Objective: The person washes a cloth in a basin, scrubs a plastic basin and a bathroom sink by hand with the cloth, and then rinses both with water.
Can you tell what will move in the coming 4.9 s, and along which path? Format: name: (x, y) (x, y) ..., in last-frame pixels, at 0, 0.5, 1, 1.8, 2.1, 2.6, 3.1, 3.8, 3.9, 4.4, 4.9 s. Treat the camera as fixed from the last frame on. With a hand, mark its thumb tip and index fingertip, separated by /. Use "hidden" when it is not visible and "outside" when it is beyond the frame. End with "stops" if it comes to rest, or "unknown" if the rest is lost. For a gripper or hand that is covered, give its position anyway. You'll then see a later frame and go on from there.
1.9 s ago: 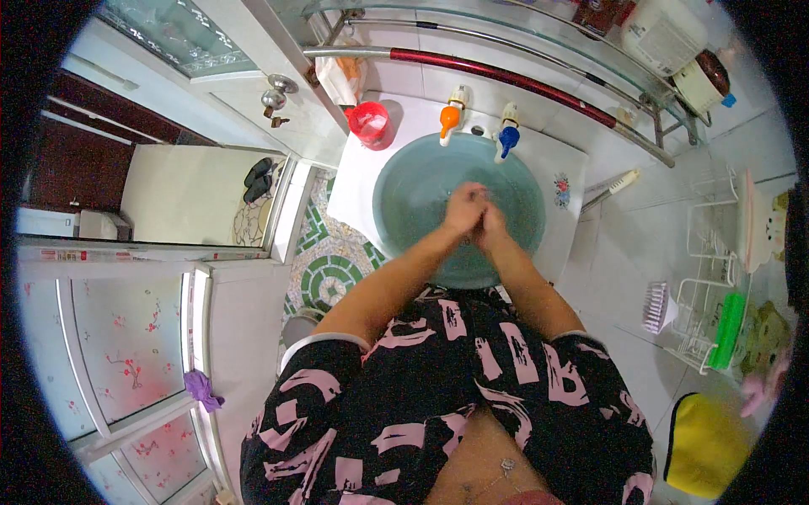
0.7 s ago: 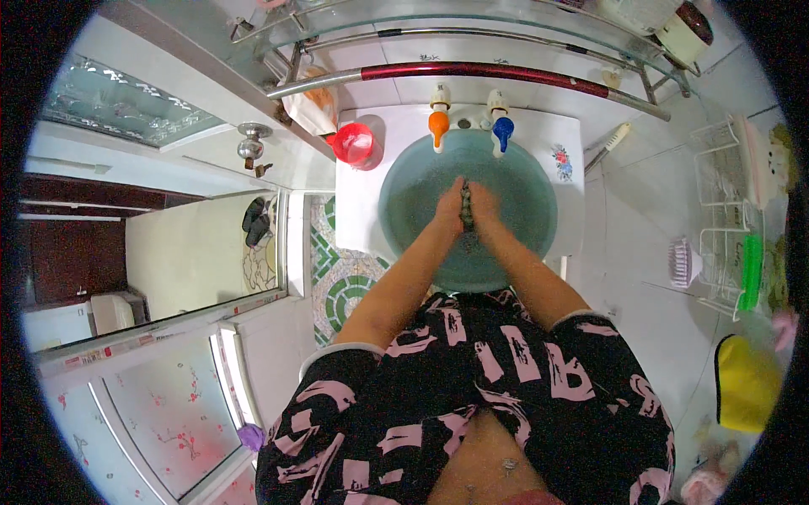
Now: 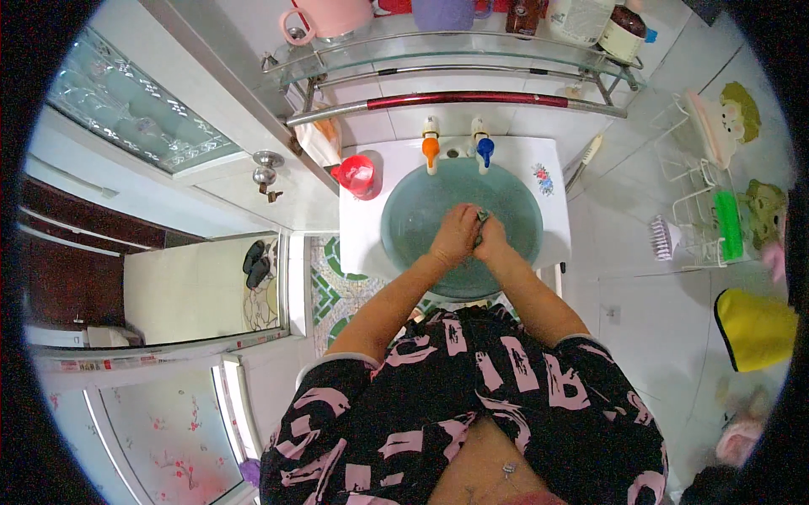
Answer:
green and gray cloth: (480, 225) (481, 211) (450, 228) (430, 160) (441, 155) (440, 169) (439, 162) (477, 156) (478, 157) (485, 178) (469, 197)
left hand: (476, 223)/(477, 212) (473, 202)/(472, 204) (446, 206)/(450, 200) (449, 168)/(420, 150) (456, 165)/(435, 154) (430, 164)/(440, 163) (454, 166)/(447, 160) (486, 166)/(472, 154) (495, 164)/(478, 153) (478, 166)/(489, 166) (464, 176)/(474, 180)
right hand: (480, 210)/(467, 209) (474, 212)/(468, 217) (460, 224)/(461, 226) (487, 220)/(480, 222) (491, 242)/(486, 243) (489, 237)/(483, 238) (491, 241)/(484, 243) (482, 243)/(476, 243) (484, 243)/(479, 243) (485, 244)/(477, 246) (489, 222)/(486, 218)

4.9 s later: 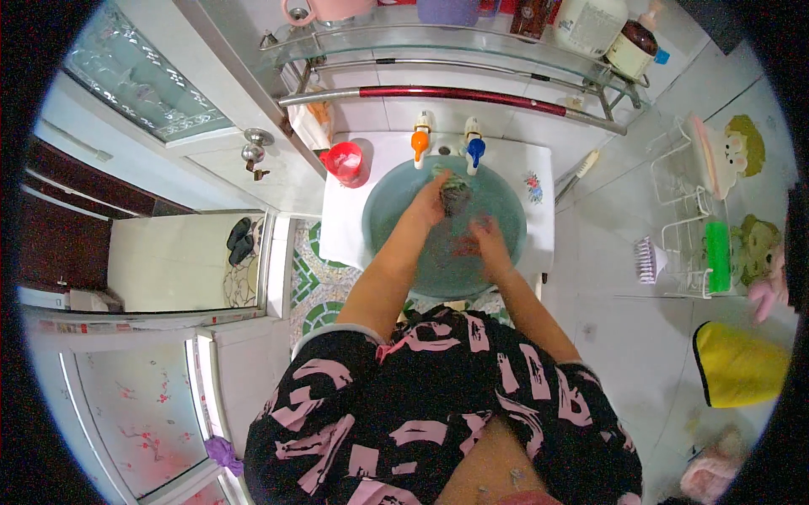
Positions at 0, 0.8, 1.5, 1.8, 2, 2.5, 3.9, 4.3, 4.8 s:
green and gray cloth: (454, 196) (442, 226) (433, 226) (428, 214) (436, 226) (419, 214) (418, 215) (402, 209) (435, 209)
left hand: (452, 174)/(461, 178) (426, 224)/(423, 223) (428, 201)/(441, 204) (413, 217)/(411, 202) (422, 231)/(414, 223) (418, 195)/(442, 203) (420, 209)/(433, 207) (421, 208)/(431, 207) (431, 230)/(434, 217)
right hand: (472, 223)/(469, 219) (453, 223)/(458, 211) (436, 204)/(444, 197) (452, 214)/(459, 197) (456, 223)/(460, 211) (391, 223)/(402, 212) (388, 228)/(400, 223) (398, 217)/(405, 213) (452, 218)/(454, 206)

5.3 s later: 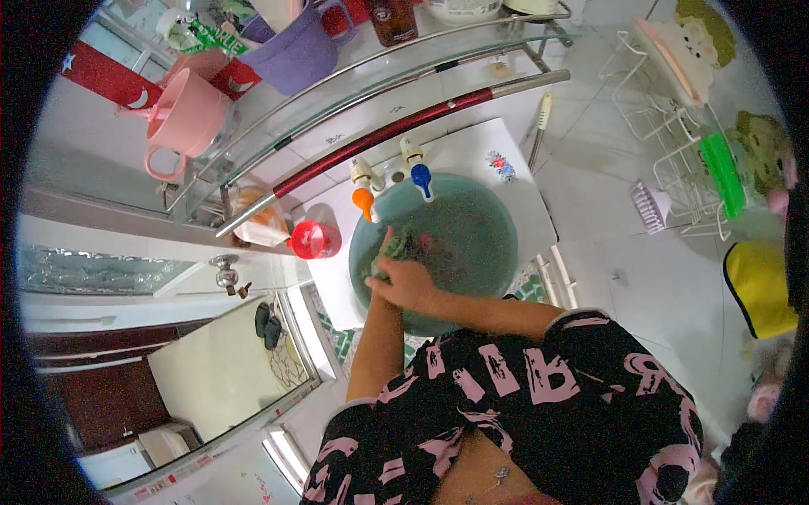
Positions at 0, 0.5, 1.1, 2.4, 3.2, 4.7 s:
green and gray cloth: (397, 250) (421, 255) (415, 250) (419, 247) (410, 241) (435, 251)
left hand: (392, 238)/(406, 235) (409, 240)/(419, 237) (396, 234)/(409, 237) (416, 268)/(408, 246) (394, 249)/(400, 228) (429, 263)/(425, 236)
right hand: (373, 279)/(383, 270) (416, 225)/(424, 225) (415, 250)/(418, 240) (442, 248)/(440, 235) (432, 232)/(422, 247) (444, 258)/(448, 249)

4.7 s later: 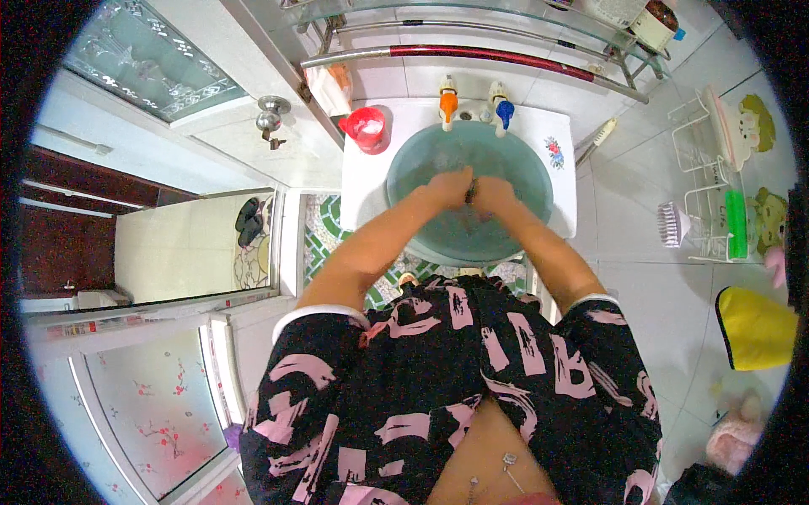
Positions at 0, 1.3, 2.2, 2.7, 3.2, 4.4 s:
green and gray cloth: (470, 192) (464, 164) (397, 171) (420, 185) (465, 212) (455, 212)
teal plastic basin: (469, 193) (469, 193) (468, 193) (493, 201) (543, 212) (547, 211)
left hand: (460, 200)/(467, 175) (466, 184)/(463, 183) (407, 186)/(399, 184) (428, 200)/(423, 202) (475, 227)/(470, 226) (465, 223)/(468, 227)
right hand: (476, 201)/(482, 196) (473, 161)/(474, 156) (533, 175)/(540, 166) (566, 175)/(572, 174) (613, 175)/(619, 168) (602, 137)/(609, 126)

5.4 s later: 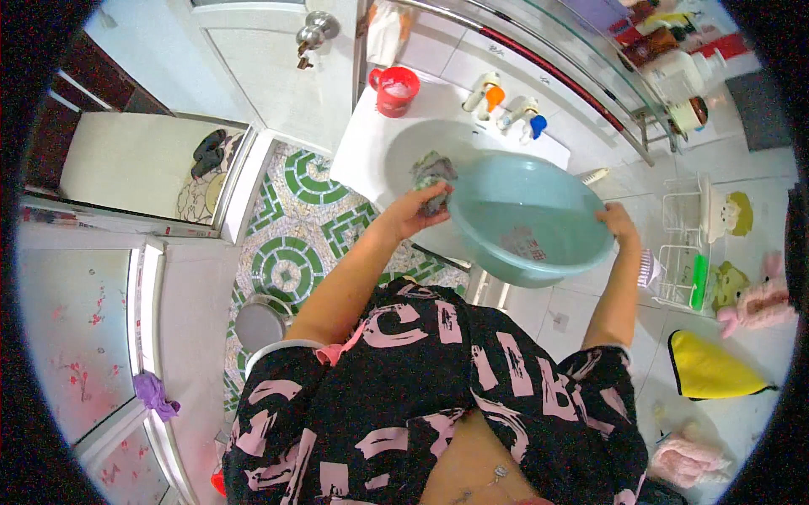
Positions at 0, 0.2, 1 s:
green and gray cloth: (432, 177) (431, 177) (410, 223)
teal plastic basin: (530, 218) (535, 193) (559, 197)
left hand: (444, 187)/(449, 192) (444, 184)/(445, 182) (407, 221)/(411, 211)
right hand: (594, 221)/(598, 220) (591, 231)/(593, 234) (471, 243)/(458, 245)

